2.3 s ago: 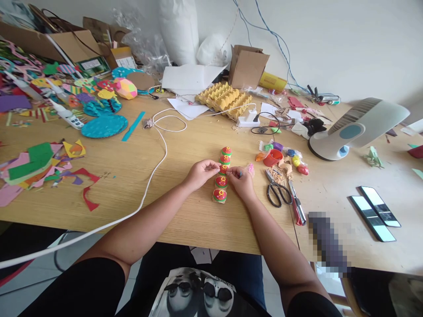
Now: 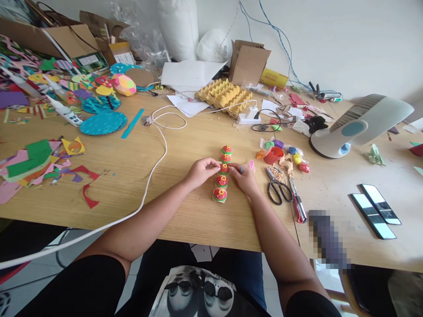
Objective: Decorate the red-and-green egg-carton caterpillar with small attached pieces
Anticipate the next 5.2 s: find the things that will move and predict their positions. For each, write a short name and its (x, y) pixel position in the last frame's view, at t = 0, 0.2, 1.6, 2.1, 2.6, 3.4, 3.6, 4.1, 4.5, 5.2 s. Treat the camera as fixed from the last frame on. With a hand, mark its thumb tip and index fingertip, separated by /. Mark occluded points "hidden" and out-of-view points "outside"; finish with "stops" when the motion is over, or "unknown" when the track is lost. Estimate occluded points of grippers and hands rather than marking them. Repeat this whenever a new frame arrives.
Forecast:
thin teal-handled craft tool: (240, 169) (239, 169) (236, 171) (236, 171) (235, 171) (236, 171) (236, 171) (236, 171) (242, 170) (252, 167)

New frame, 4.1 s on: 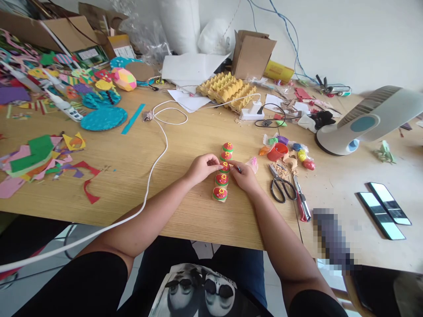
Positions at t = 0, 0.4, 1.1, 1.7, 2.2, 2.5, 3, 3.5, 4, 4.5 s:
thin teal-handled craft tool: (239, 168) (244, 166) (255, 163) (253, 165) (241, 170) (242, 170) stops
left hand: (224, 166)/(218, 166) (220, 161)/(218, 161) (221, 162)/(219, 162) (224, 165)/(223, 164) (229, 172)/(227, 170) (229, 174)/(230, 171) (229, 176)/(227, 178) (228, 174)/(231, 171) (227, 173)/(229, 172) (228, 176)/(229, 175)

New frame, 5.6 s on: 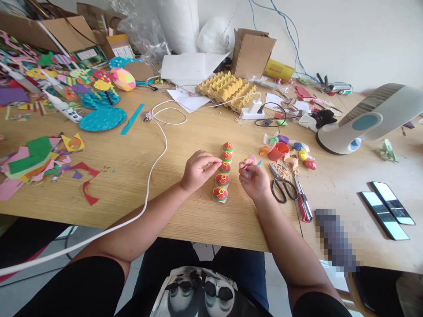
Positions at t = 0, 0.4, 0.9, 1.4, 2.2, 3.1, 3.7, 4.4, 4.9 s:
red-and-green egg-carton caterpillar: (224, 171) (224, 171) (224, 171) (224, 171) (224, 171) (224, 171) (224, 171) (224, 171) (224, 181)
thin teal-handled craft tool: (257, 164) (245, 172) (247, 172) (248, 173) (251, 168) (250, 168) (254, 166) (250, 167) (248, 167)
left hand: (220, 162)/(221, 162) (228, 174)/(229, 171) (228, 176)/(229, 174) (226, 176)/(227, 175) (218, 160)/(221, 159) (219, 160)/(219, 161) (219, 159)/(217, 163) (221, 161)/(221, 163) (222, 162)/(219, 165)
right hand: (247, 164)/(248, 163) (229, 172)/(227, 177) (228, 173)/(229, 178) (228, 172)/(229, 178) (236, 166)/(235, 169) (236, 166)/(236, 169) (244, 160)/(245, 173) unknown

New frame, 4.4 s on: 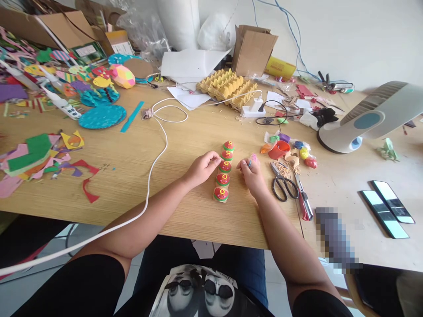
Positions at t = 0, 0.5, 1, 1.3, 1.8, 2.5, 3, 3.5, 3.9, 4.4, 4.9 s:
red-and-green egg-carton caterpillar: (225, 170) (225, 180) stops
left hand: (221, 159)/(222, 161) (222, 160)/(220, 164) (223, 162)/(221, 163) (223, 163)/(223, 163) (222, 159)/(221, 164) (222, 159)/(220, 163) (230, 171)/(230, 168) (230, 174)/(231, 174) (228, 175)/(230, 174) (226, 172)/(227, 172) (226, 168)/(226, 169)

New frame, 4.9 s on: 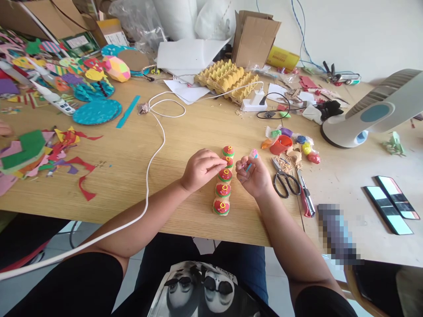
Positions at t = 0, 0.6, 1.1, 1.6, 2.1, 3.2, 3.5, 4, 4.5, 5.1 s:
thin teal-handled craft tool: (250, 166) (256, 160) (256, 160) (252, 161) (247, 166) (254, 163) stops
left hand: (225, 165)/(226, 165) (225, 164)/(226, 164) (225, 164)/(225, 164) (226, 166)/(227, 164) (228, 172)/(229, 170) (223, 157)/(219, 159) (224, 158)/(218, 160) (222, 159)/(215, 161) (222, 158)/(218, 159) (217, 152)/(214, 161)
right hand: (245, 159)/(246, 164) (242, 160)/(243, 156) (247, 160)/(242, 155) (237, 162)/(233, 163) (230, 169)/(233, 171) (242, 156)/(241, 167) (238, 159)/(241, 165) (239, 157)/(241, 164) (240, 157)/(238, 161) (240, 157)/(246, 166)

